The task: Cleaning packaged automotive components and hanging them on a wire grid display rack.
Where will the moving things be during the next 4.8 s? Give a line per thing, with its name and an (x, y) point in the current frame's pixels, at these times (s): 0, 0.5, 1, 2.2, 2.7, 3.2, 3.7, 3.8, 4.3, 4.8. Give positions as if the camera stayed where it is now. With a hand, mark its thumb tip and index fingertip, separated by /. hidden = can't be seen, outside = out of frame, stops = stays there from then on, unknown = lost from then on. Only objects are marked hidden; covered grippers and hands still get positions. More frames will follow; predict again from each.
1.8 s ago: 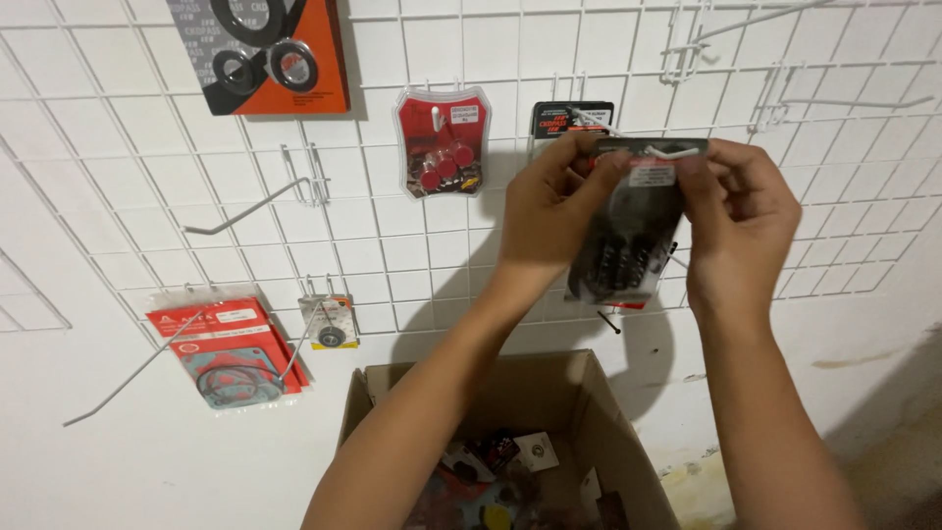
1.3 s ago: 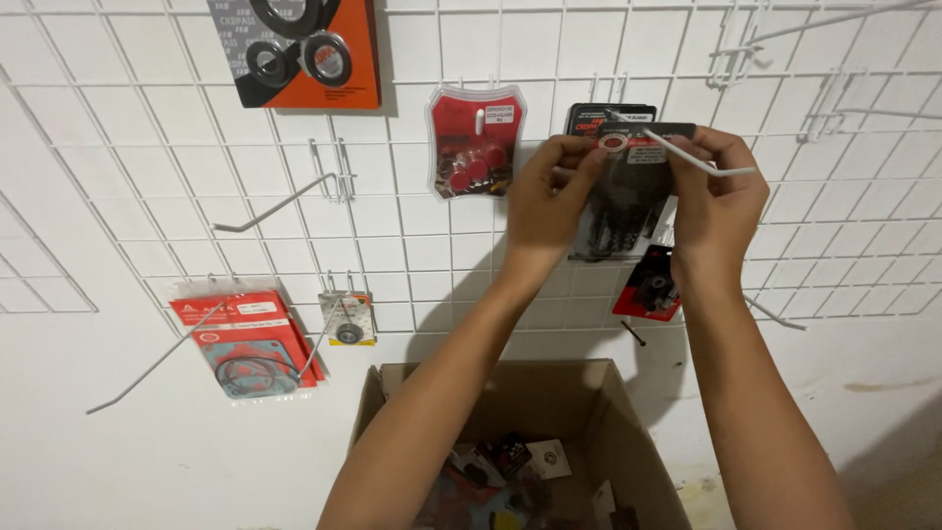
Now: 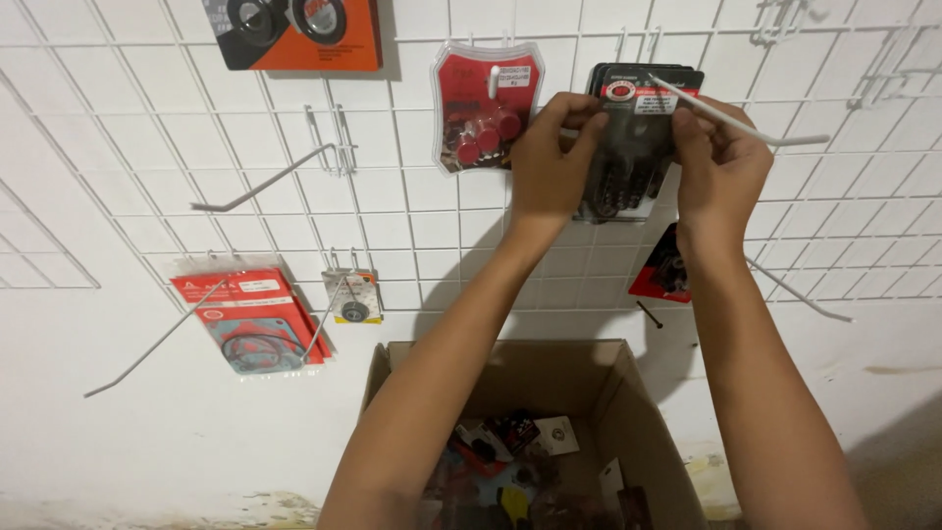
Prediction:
black blister pack of springs: (633, 149) (635, 153) (617, 170) stops
small clear parts packet with black and red header: (517, 437) (517, 437) (517, 437) (521, 396) (496, 373) (512, 367) (512, 367) (512, 369) (512, 368) (501, 374)
grey and yellow cleaning cloth: (505, 511) (505, 511) (505, 511) (550, 477) (493, 401) (504, 405) (528, 379) (509, 413) (515, 391) (529, 375)
left hand: (601, 123)/(601, 110) (597, 152)/(598, 121) (578, 196)/(575, 172) (506, 389)/(499, 379) (468, 350)/(513, 370) (480, 335)/(515, 353) (477, 333)/(518, 346) (473, 333)/(514, 344) (478, 350)/(527, 351) (470, 351)/(518, 351)
right hand: (681, 114)/(679, 100) (682, 131)/(683, 110) (661, 178)/(684, 156) (546, 465)/(534, 447) (529, 418)/(500, 388) (525, 409)/(509, 403) (551, 412)/(533, 389) (536, 421)/(516, 413) (547, 408)/(529, 392) (561, 414)/(534, 389)

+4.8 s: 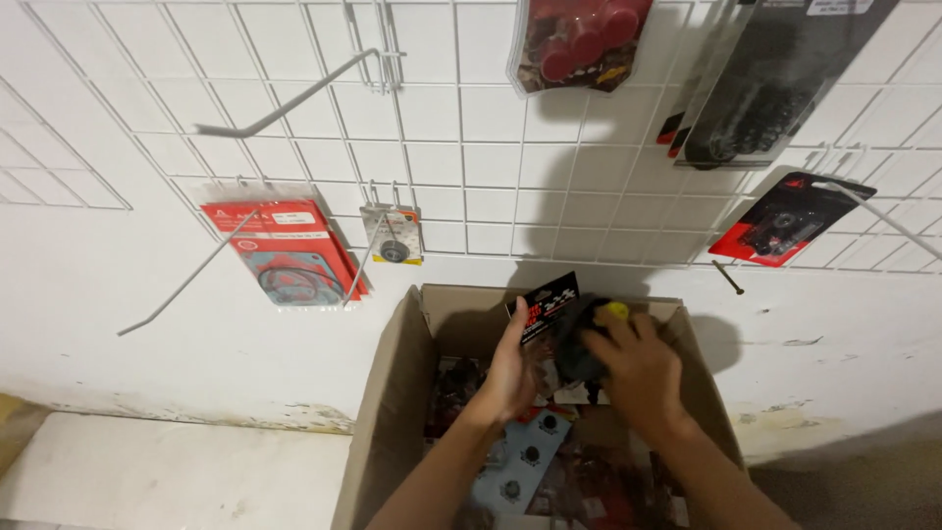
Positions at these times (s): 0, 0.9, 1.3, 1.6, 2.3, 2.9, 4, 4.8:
small clear parts packet with black and red header: (549, 327) (517, 318) (511, 325) (514, 327) (524, 323) (541, 324) (548, 339) (560, 346)
grey and yellow cleaning cloth: (587, 336) (550, 371) (562, 356) (559, 355) (559, 353) (557, 364) (582, 341) (601, 315)
left hand: (519, 301)/(570, 303) (497, 298)/(550, 290) (490, 310)/(529, 288) (491, 320)/(519, 294) (513, 305)/(551, 318) (492, 284)/(566, 304) (515, 299)/(547, 317) (511, 303)/(547, 316)
right hand: (607, 371)/(582, 343) (584, 385)/(537, 367) (587, 388)/(551, 357) (579, 393)/(551, 363) (591, 382)/(552, 331) (575, 374)/(544, 350) (604, 370)/(571, 323) (618, 360)/(588, 294)

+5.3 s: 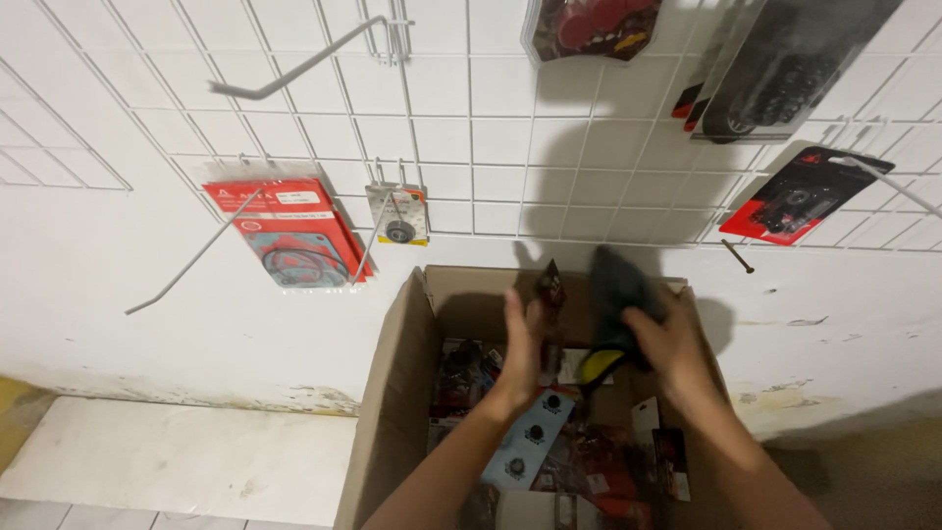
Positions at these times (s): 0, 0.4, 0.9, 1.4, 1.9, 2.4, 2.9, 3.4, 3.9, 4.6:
small clear parts packet with black and red header: (551, 317) (562, 324) (568, 320) (566, 318) (548, 308) (535, 304) (542, 293) (554, 301) (551, 317) (538, 307)
grey and yellow cleaning cloth: (617, 314) (606, 324) (656, 290) (601, 300) (597, 313) (575, 322) (562, 325) (562, 318) (578, 297) (546, 318)
left hand: (507, 277)/(538, 281) (560, 300)/(549, 281) (553, 291)/(564, 292) (541, 292)/(573, 264) (514, 248)/(550, 282) (503, 259)/(548, 277) (512, 288)/(564, 287) (535, 265)/(579, 285) (530, 280)/(552, 300) (501, 278)/(541, 298)
right hand: (617, 308)/(626, 285) (576, 327)/(592, 316) (635, 291)/(655, 266) (601, 341)/(592, 283) (601, 297)/(636, 268) (582, 333)/(596, 289) (572, 357)/(557, 303) (562, 340)/(571, 340) (565, 338)/(581, 341) (541, 353)/(554, 345)

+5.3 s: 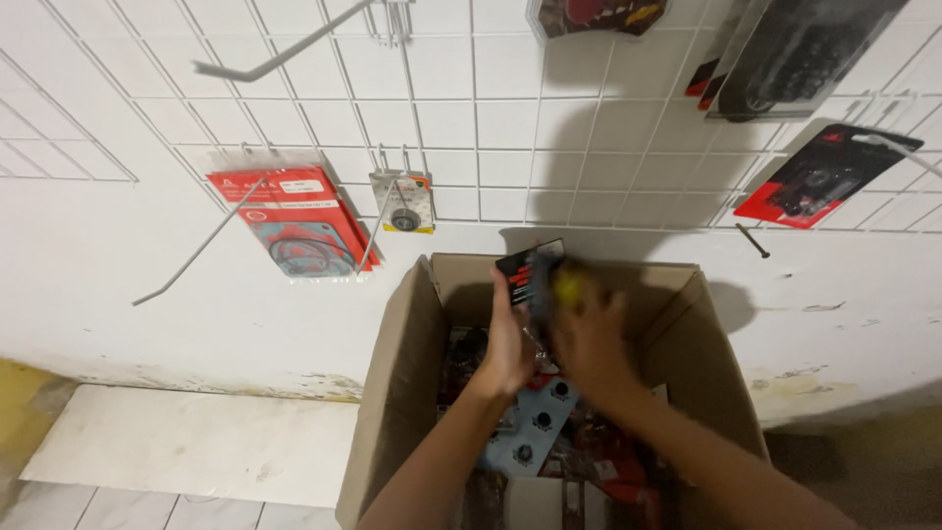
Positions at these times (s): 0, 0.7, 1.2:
small clear parts packet with black and red header: (531, 297) (552, 316) (530, 313)
grey and yellow cleaning cloth: (556, 291) (588, 265) (548, 278)
left hand: (488, 260)/(548, 269) (517, 276)/(562, 294) (509, 269)/(556, 277)
right hand: (548, 323)/(552, 314) (567, 303)/(572, 290) (535, 316)/(533, 287)

